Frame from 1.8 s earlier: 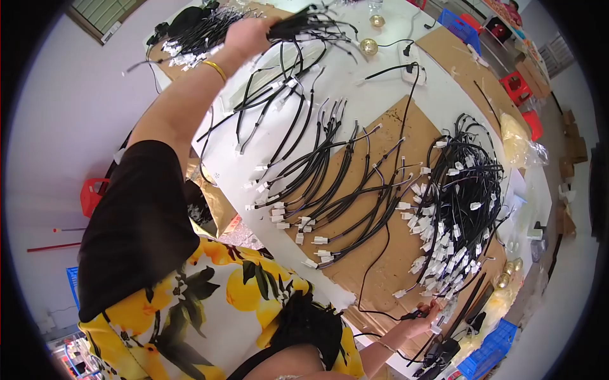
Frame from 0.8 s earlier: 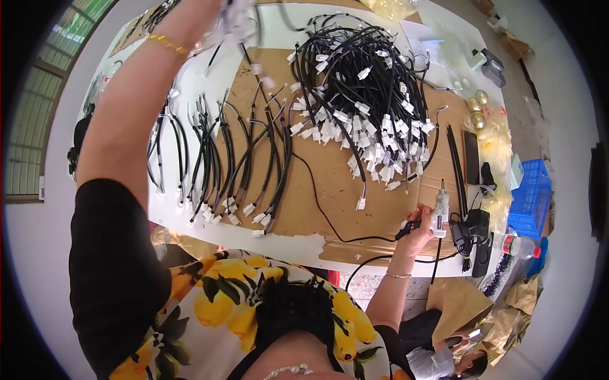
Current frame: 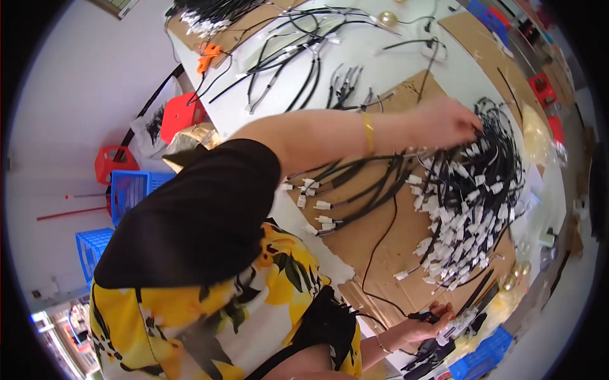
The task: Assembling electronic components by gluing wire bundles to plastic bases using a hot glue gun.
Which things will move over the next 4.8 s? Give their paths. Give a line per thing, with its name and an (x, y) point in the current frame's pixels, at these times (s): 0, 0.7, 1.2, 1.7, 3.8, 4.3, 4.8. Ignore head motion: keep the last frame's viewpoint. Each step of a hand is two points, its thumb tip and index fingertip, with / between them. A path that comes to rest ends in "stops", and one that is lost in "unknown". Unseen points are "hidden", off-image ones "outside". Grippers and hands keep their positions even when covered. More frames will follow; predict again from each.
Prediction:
white and black hot glue gun: (459, 325) (458, 311) (456, 314) (455, 311) (439, 332) (450, 324) (446, 326)
orange hot glue gun: (207, 57) (207, 57) (207, 57) (207, 57) hidden hidden (266, 44)
black wire with white connector: (309, 13) (288, 16) (293, 12) (314, 6) hidden hidden (538, 209)
left hand: (468, 139)/(475, 127) (262, 49)/(261, 48) (260, 37)/(265, 34) (293, 15)/(302, 7) unknown
right hand: (452, 314)/(449, 306) (453, 298)/(452, 293) (449, 301)/(448, 297) (448, 299)/(446, 295) (439, 319)/(436, 313) (448, 311)/(444, 305) (441, 315)/(438, 309)

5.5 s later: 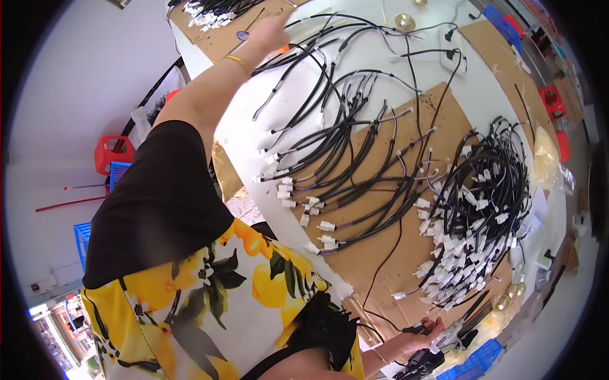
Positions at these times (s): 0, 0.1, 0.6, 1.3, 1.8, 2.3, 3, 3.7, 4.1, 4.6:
white and black hot glue gun: (445, 337) (448, 333) (453, 323) (458, 322) (463, 313) (470, 317) (466, 314) (456, 318) (452, 321) (449, 324)
orange hot glue gun: (282, 47) (282, 47) (275, 40) (267, 13) outside outside stops
small bunch of black wires with white connectors: hidden hidden (319, 51) (319, 51) (319, 51) (319, 51) (319, 51) (333, 38) (320, 32) (320, 35)
left hand: (290, 31)/(303, 11) (263, 38)/(276, 17) (271, 43)/(288, 26) outside outside outside (362, 18)/(360, 13) (322, 38)/(326, 30) (311, 33)/(315, 29) (312, 39)/(312, 37)
right hand: (445, 324)/(442, 320) (445, 323)/(442, 318) (449, 309)/(443, 307) (455, 307)/(449, 302) (458, 299)/(453, 296) (464, 307)/(462, 303) (460, 305)/(457, 299) (454, 305)/(449, 300) (450, 307)/(447, 303) (450, 311)/(444, 306)

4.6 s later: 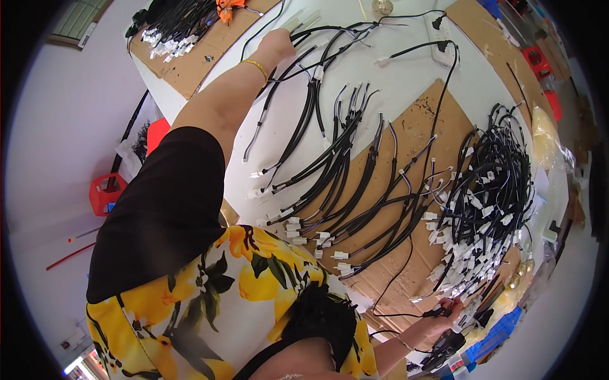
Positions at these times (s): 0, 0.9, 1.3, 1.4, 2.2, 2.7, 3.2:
white and black hot glue gun: (464, 316) (465, 314) (463, 316) (462, 317) (469, 318) (463, 326) (457, 328)
small bunch of black wires with white connectors: (295, 40) (317, 59) (314, 58) (305, 72) (281, 97) (316, 75) (306, 66)
left hand: (288, 48)/(287, 45) (321, 73)/(312, 57) (318, 59)/(313, 52) (317, 59)/(312, 54) (323, 2)/outside (353, 33)/(347, 26) (356, 46)/(344, 38)
right hand: (464, 304)/(459, 300) (462, 303)/(459, 299) (460, 306)/(459, 299) (459, 307)/(459, 301) (466, 310)/(465, 304) (460, 318)/(458, 312) (454, 320)/(453, 314)

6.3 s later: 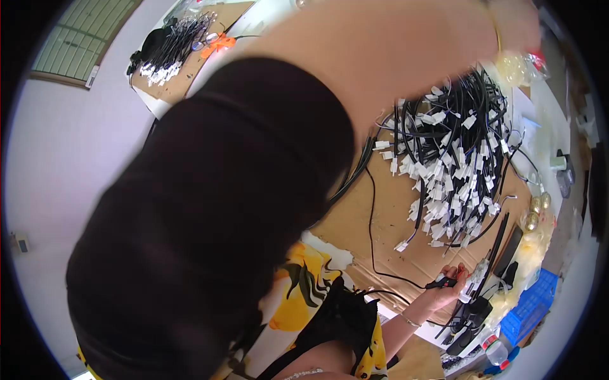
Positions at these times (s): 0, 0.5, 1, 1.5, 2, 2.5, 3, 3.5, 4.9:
white and black hot glue gun: (472, 283) (478, 273) (482, 264) (478, 258) (476, 247) (474, 232) (472, 234) (472, 238) (484, 248)
small bunch of black wires with white connectors: (481, 90) (471, 122) hidden hidden hidden hidden hidden hidden hidden
long black wire with white connector: hidden hidden hidden (297, 41) (297, 41) (297, 41) (297, 41) (294, 42) (232, 88)
left hand: (529, 82)/(529, 71) (494, 116)/(498, 95) (274, 39)/(286, 35) outside/(191, 3) (181, 33)/(183, 34) (257, 72)/(251, 66) (224, 27)/(220, 25) (286, 51)/(282, 50) (218, 137)/(217, 125)
right hand: (467, 273)/(463, 269) (471, 265)/(467, 261) (475, 256)/(468, 252) (469, 251)/(461, 247) (465, 239)/(456, 238) (465, 223)/(457, 220) (464, 225)/(455, 225) (463, 230)/(455, 227) (476, 236)/(471, 230)

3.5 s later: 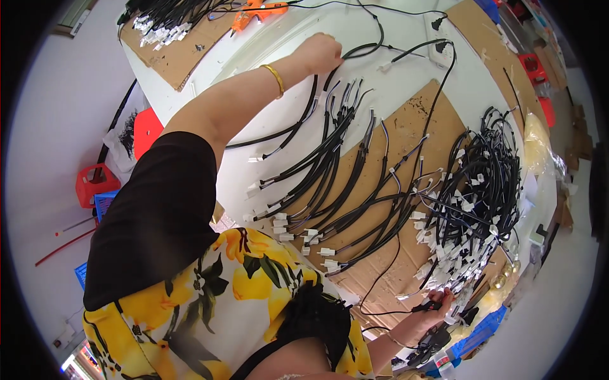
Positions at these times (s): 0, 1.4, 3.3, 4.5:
long black wire with white connector: (354, 50) (260, 82) (301, 40) (336, 77)
left hand: (341, 58)/(335, 54) (228, 143)/(228, 127) (282, 94)/(295, 81) (209, 100)/(208, 95)
right hand: (454, 296)/(448, 290) (460, 298)/(456, 290) (455, 302)/(453, 295) (460, 305)/(457, 299)

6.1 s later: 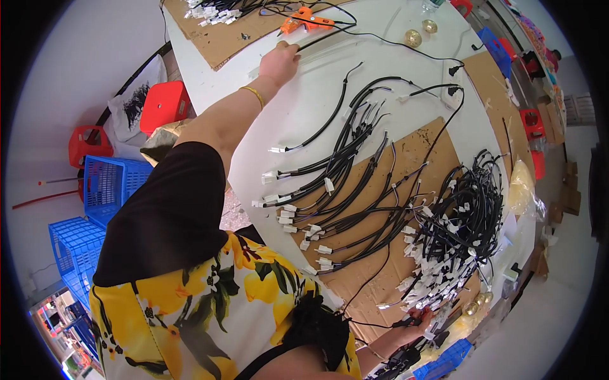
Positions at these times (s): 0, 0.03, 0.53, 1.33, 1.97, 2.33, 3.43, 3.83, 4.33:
white and black hot glue gun: (436, 323) (436, 323) (430, 328) (423, 331) (422, 324) (429, 322) (430, 333) stops
black glue stick: (314, 42) (315, 43) (313, 39) (391, 53) hidden hidden (318, 103) (290, 83) hidden
short black wire with white connector: (329, 120) (329, 120) (329, 120) (329, 120) (329, 120) (329, 120) (324, 118) (296, 95) (293, 91)
left hand: (295, 56)/(293, 51) (299, 58)/(297, 52) (299, 42)/(298, 36) (362, 46)/(371, 43) (337, 25)/(338, 23) (312, 28)/(308, 26) (301, 134)/(292, 123) (269, 108)/(269, 101) (350, 111)/(343, 105)
right hand: (435, 316)/(432, 310) (434, 315)/(431, 310) (427, 320)/(421, 316) (419, 321)/(414, 317) (418, 318)/(415, 313) (424, 316)/(420, 310) (426, 327)/(422, 320) (426, 330)/(423, 323) (428, 329)/(425, 325)

